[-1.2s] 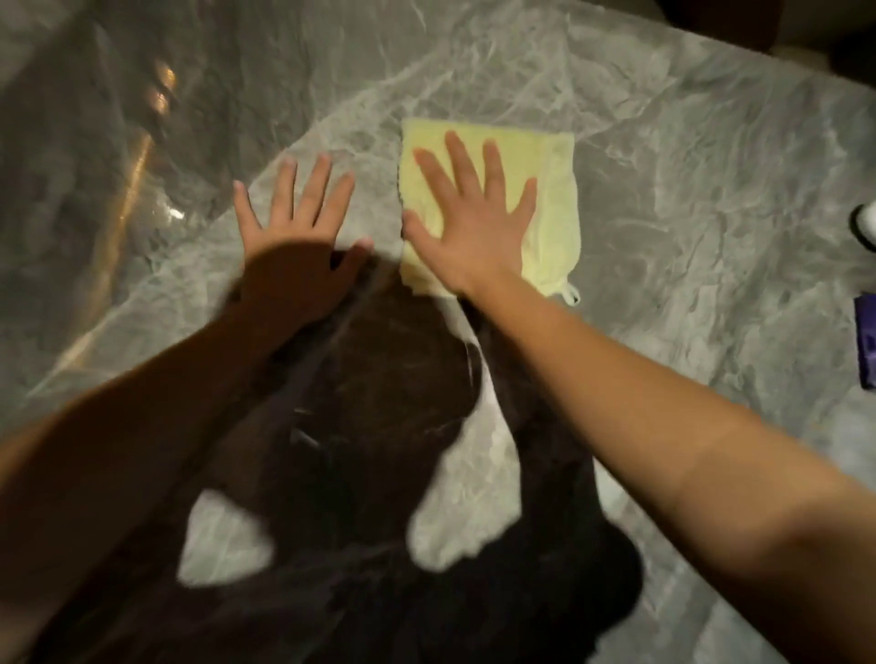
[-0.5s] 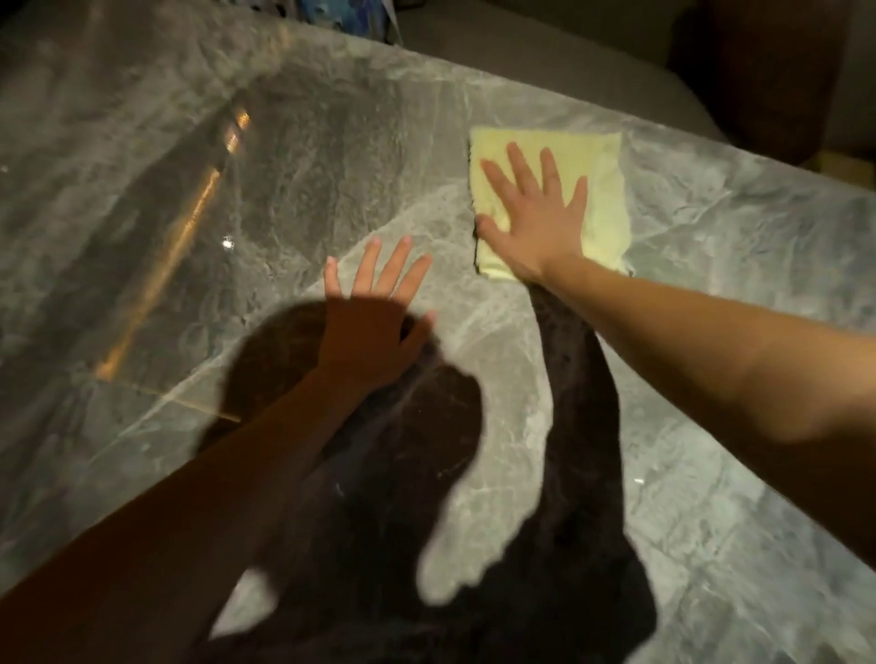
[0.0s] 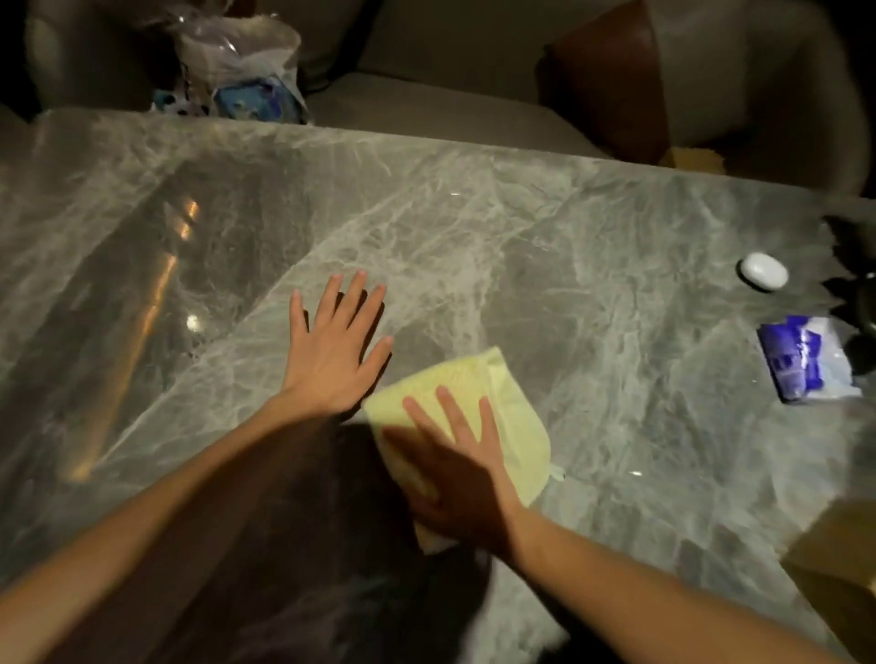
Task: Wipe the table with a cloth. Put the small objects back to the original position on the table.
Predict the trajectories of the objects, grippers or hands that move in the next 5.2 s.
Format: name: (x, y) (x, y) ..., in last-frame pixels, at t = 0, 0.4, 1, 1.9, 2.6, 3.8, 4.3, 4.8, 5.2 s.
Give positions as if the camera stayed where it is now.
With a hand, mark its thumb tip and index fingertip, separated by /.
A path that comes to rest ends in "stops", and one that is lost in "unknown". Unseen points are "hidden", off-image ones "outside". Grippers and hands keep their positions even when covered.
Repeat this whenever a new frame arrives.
yellow cloth: (458, 445) (475, 472) (523, 443) stops
purple and white wipes pack: (808, 359) (808, 359) (808, 359) (810, 359) (828, 363) stops
white earbud case: (764, 271) (764, 271) (764, 271) (764, 271) (764, 271) (808, 290) (792, 291) stops
left hand: (388, 333)/(378, 282) (486, 375)/(469, 308) (753, 403)/(719, 329) (836, 369)/(852, 358) (801, 260)/(782, 271) outside/(849, 265) outside outside outside
right hand: (405, 488)/(390, 427) (482, 466)/(475, 391) (820, 421)/(797, 340) (844, 370)/(795, 358) (852, 260)/(804, 259) (857, 331)/(834, 329) outside outside outside

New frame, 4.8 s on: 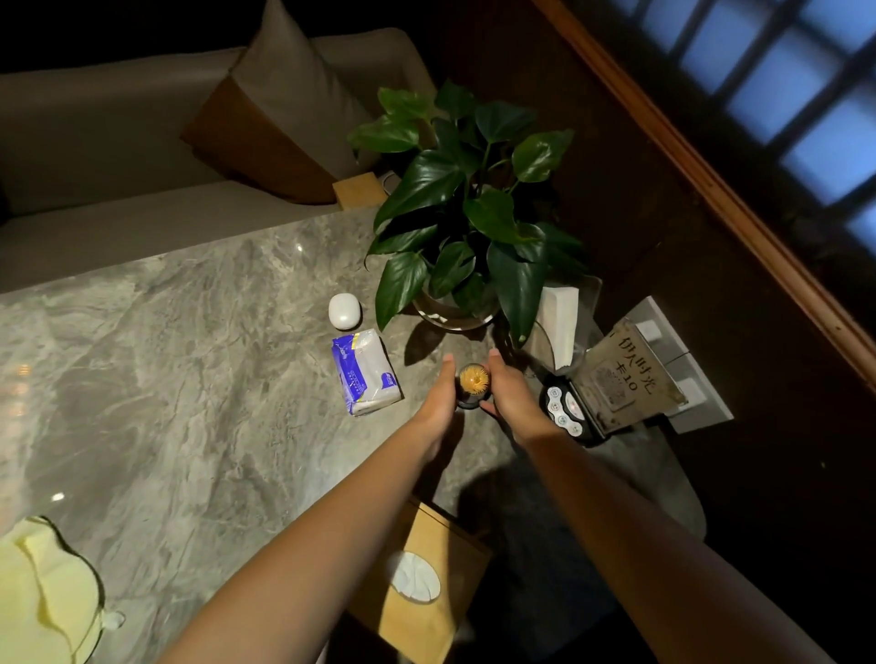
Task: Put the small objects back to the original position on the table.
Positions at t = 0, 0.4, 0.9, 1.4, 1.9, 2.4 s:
wooden tissue box: (418, 579) (418, 579) (417, 564) (410, 499) (404, 462) (405, 453)
left hand: (449, 352)/(485, 371) (431, 372)/(439, 385) (394, 516)/(400, 544) (407, 430)/(411, 454) (416, 400)/(410, 426) (413, 412)/(397, 410)
right hand: (489, 349)/(469, 366) (499, 367)/(483, 378) (484, 532)/(475, 595) (458, 498)/(415, 532) (451, 460)/(404, 497) (438, 456)/(403, 494)

